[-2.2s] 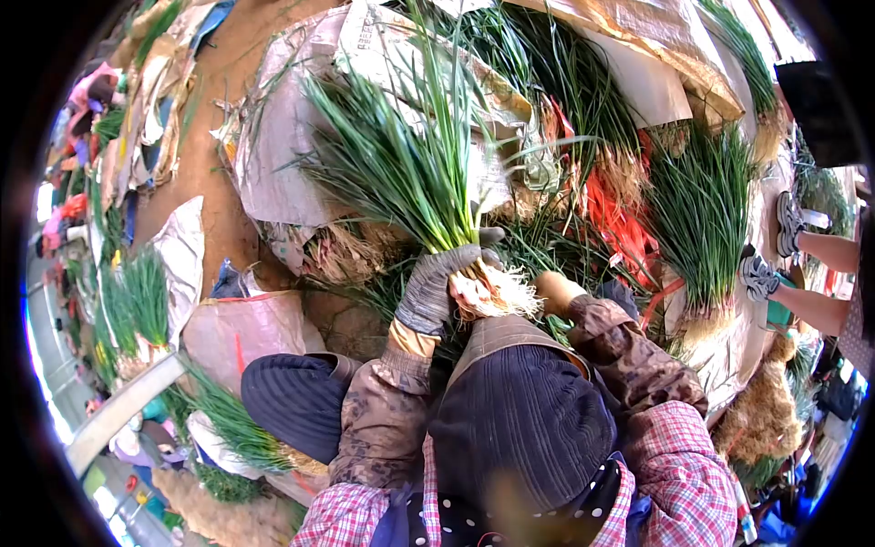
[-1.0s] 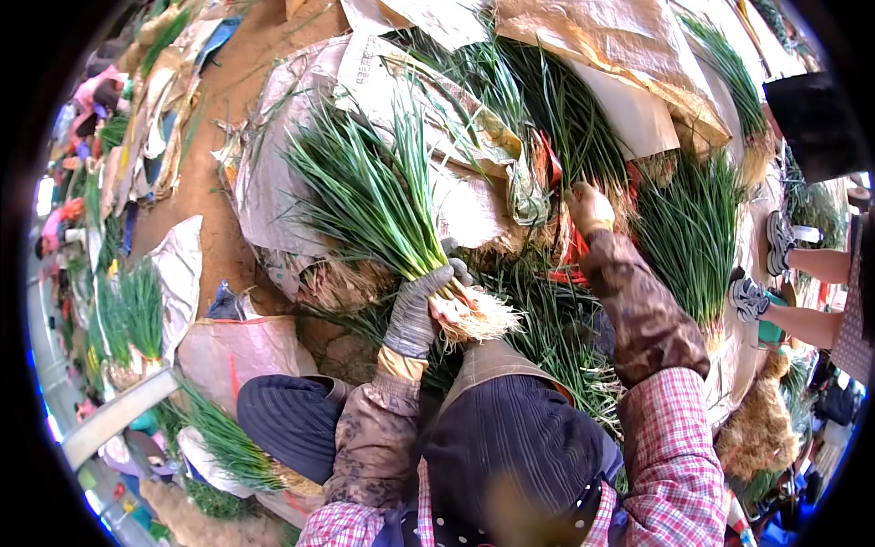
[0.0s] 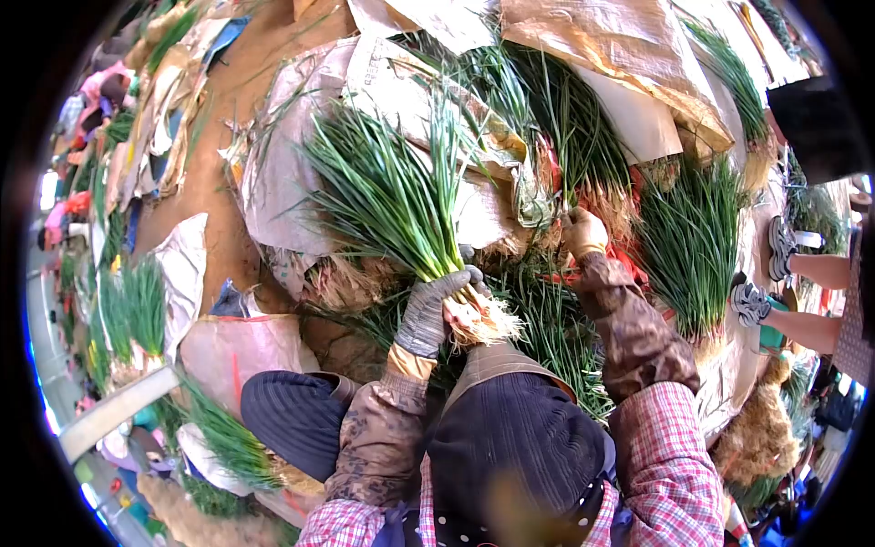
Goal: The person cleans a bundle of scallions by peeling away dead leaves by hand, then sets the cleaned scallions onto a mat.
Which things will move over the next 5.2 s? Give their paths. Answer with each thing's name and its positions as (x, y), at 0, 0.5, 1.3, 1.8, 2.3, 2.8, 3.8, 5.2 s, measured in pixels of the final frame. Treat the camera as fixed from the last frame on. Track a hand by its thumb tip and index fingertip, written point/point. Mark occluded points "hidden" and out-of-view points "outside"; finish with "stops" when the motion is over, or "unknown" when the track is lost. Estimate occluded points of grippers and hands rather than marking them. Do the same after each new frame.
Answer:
large bundle of cleaned scallions: (414, 226) (429, 231) (427, 228) (430, 231) (416, 228) (427, 229) (411, 230) (311, 241)
left hand: (468, 276)/(471, 255) (487, 286)/(490, 271) (480, 285)/(482, 268) (473, 291)/(479, 266) (464, 280)/(470, 256) (477, 288)/(482, 268) (462, 283)/(469, 264) (357, 286)/(346, 222)
right hand: (564, 211)/(574, 217) (517, 276)/(510, 270) (498, 249)/(491, 240) (483, 278)/(484, 274) (571, 198)/(586, 192) (539, 178)/(536, 186) (507, 227)/(501, 228) (529, 267)/(532, 265)

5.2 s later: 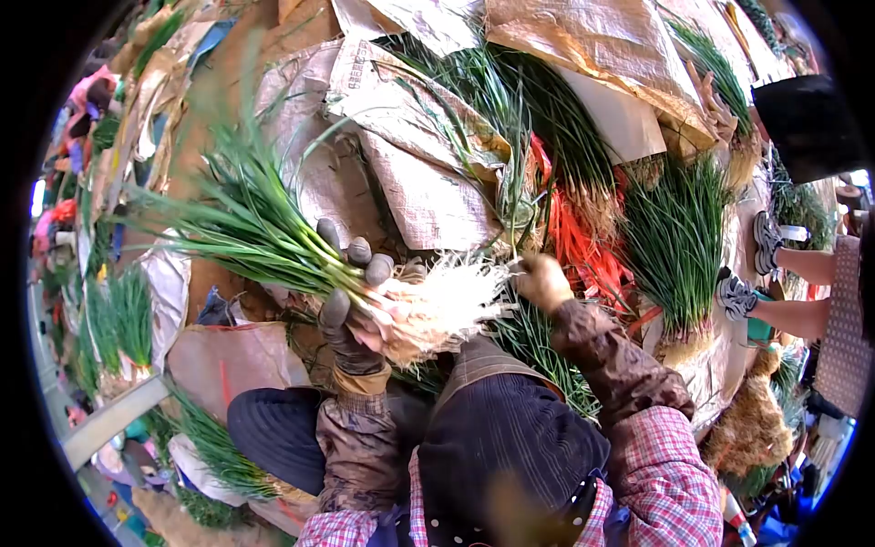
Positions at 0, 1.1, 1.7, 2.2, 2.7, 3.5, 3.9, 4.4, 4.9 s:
large bundle of cleaned scallions: (298, 249) (339, 229) (342, 227) (323, 240) (284, 268) (249, 316) (283, 330) (285, 334) (278, 348)
bunch of uncleaned scallions: (567, 130) (561, 117) (516, 135) (515, 118) (395, 141) stops
left hand: (346, 293)/(332, 229) (386, 270)/(387, 235) (387, 270)/(388, 235) (372, 282)/(371, 244) (327, 296)/(332, 260) (288, 339)/(288, 306) (315, 344)/(320, 321) (321, 351)/(325, 323) (313, 362)/(316, 334)
right hand: (515, 268)/(517, 267) (561, 191)/(593, 166) (529, 224)/(550, 200) (533, 177)/(534, 163) (503, 160)/(498, 122) (418, 186)/(422, 179) (427, 174)/(436, 162) (424, 182)/(439, 172) (541, 337)/(542, 332)

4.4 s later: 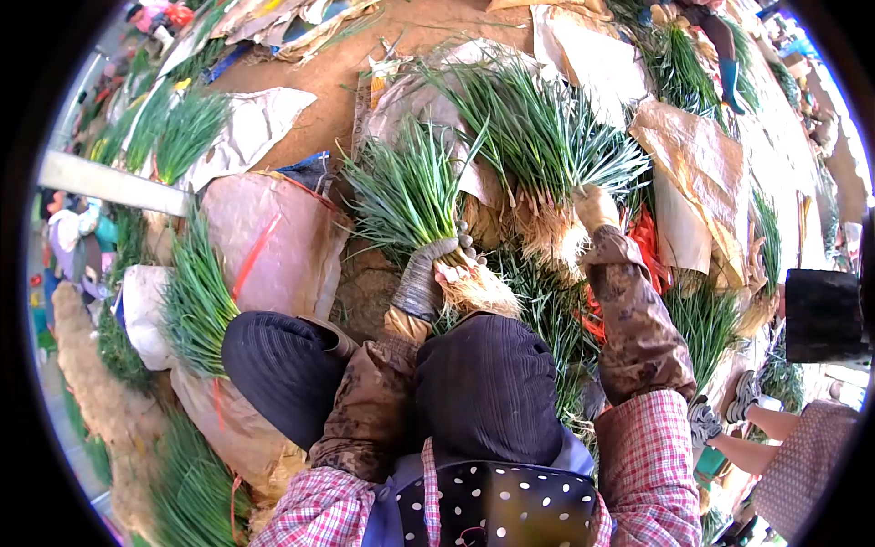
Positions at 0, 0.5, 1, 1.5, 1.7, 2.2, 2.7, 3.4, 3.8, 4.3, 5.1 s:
large bundle of cleaned scallions: (424, 212) (422, 213) (423, 207) (419, 217) (421, 215) (421, 218) (389, 207) (408, 223) (434, 210) (431, 218) (423, 216)
left hand: (451, 242)/(462, 227) (447, 243)/(460, 226) (455, 239)/(469, 236) (436, 256)/(450, 250) (435, 262)/(450, 254) (435, 268)/(447, 259) (418, 237)/(431, 226) (436, 246)/(450, 243) (467, 249)/(476, 256) (456, 250)/(469, 245) (448, 241)/(460, 235)
right hand: (571, 190)/(579, 191) (581, 347)/(581, 345) (645, 315)/(634, 322) (588, 428)/(588, 427) (581, 465)/(589, 457) (608, 344)/(604, 344) (647, 324)/(643, 316) (500, 190)/(515, 185) (485, 209)/(488, 215) (505, 294)/(511, 297) (474, 217)/(467, 220)

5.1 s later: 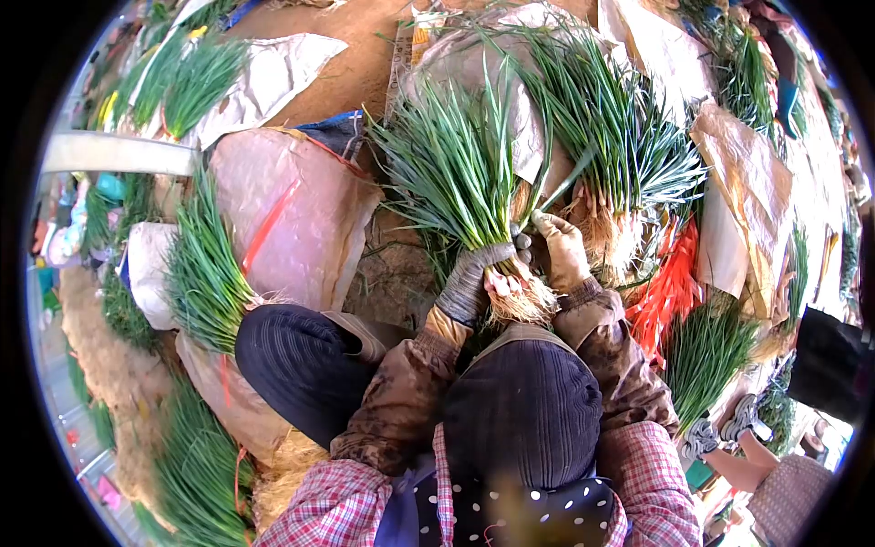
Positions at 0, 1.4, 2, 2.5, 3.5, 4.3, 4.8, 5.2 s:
large bundle of cleaned scallions: (473, 202) (330, 226) (114, 309) (215, 296) (224, 291) stops
small bunch of scallions: hidden hidden hidden hidden (597, 204) (579, 203) (550, 178) (553, 186)
left hand: (506, 244)/(518, 236) (370, 258)/(383, 247) (135, 327)/(148, 329) (224, 305)/(232, 315) (585, 275)/(587, 263) (569, 259)/(568, 268) (554, 235)/(557, 229) (568, 250)/(564, 243)
right hand: (536, 217)/(527, 219) (438, 344)/(412, 283) (527, 310)/(530, 277) (609, 319)/(607, 307) (586, 291)/(582, 291) (565, 280)/(565, 286) (585, 242)/(595, 234) (594, 201)/(603, 209)

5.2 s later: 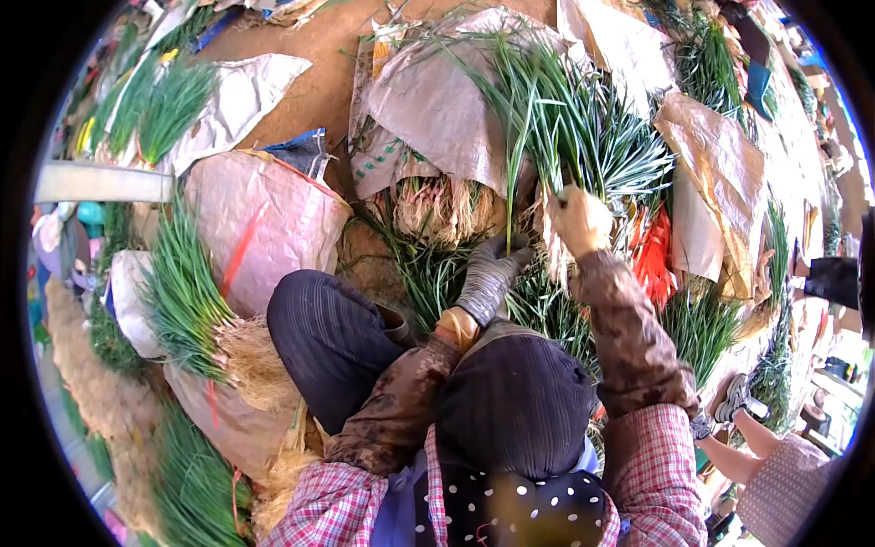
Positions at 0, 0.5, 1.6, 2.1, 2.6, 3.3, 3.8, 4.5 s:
small bunch of scallions: (511, 189) (510, 206) (493, 199) (500, 208) (437, 202) (459, 210) (474, 214) (489, 214)
left hand: (531, 251)/(527, 244) (527, 262)/(525, 259) (511, 254)/(508, 250) (504, 262)/(511, 263) (501, 235)/(498, 232) (503, 246)/(500, 235) (505, 246)/(504, 245) (508, 251)/(516, 251)
right hand: (555, 200)/(565, 207) (537, 220)/(532, 215) (509, 213)/(506, 196) (516, 224)/(514, 219) (521, 244)/(537, 228) (512, 171)/(535, 169) (510, 224)/(515, 228) (519, 236)/(507, 236)

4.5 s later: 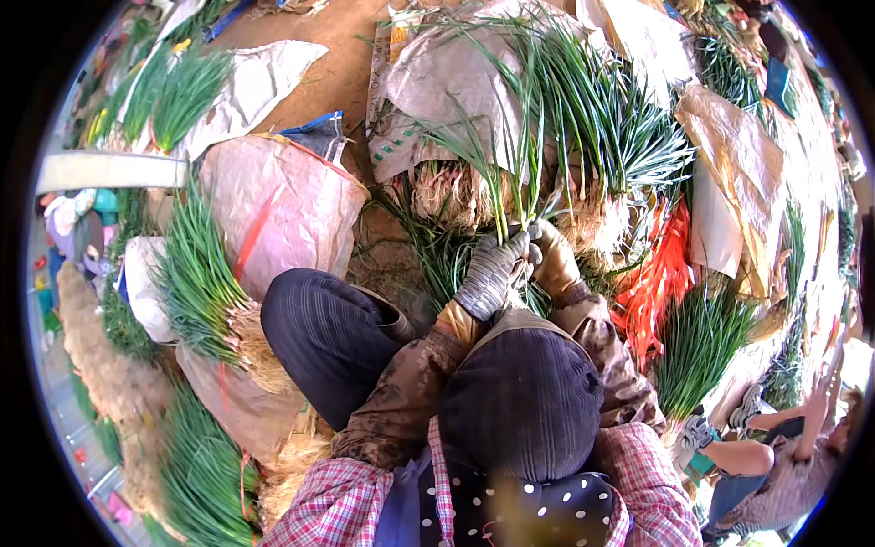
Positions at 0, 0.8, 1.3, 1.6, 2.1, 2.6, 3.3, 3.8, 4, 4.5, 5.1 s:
small bunch of scallions: (509, 198) (522, 206) (499, 202) (504, 203) (479, 194) (492, 199) (494, 193) (508, 197) (524, 201) (517, 196) (533, 203)
left hand: (528, 235)/(536, 236) (533, 252)/(533, 257) (534, 240)/(534, 233) (536, 239)/(533, 239) (512, 230)/(507, 229) (522, 233)/(519, 237) (514, 233)/(509, 231) (545, 240)/(537, 242) (546, 250)/(541, 248) (539, 238)/(534, 235) (559, 249)/(556, 249)
right hand: (538, 222)/(526, 221) (535, 256)/(542, 251) (557, 179)/(565, 179) (539, 218)/(535, 220) (525, 229)/(544, 221) (517, 272)/(518, 273) (529, 276)/(540, 279) (562, 186)/(566, 185) (547, 234)/(546, 236) (552, 281)/(555, 285) (557, 236)/(560, 234)

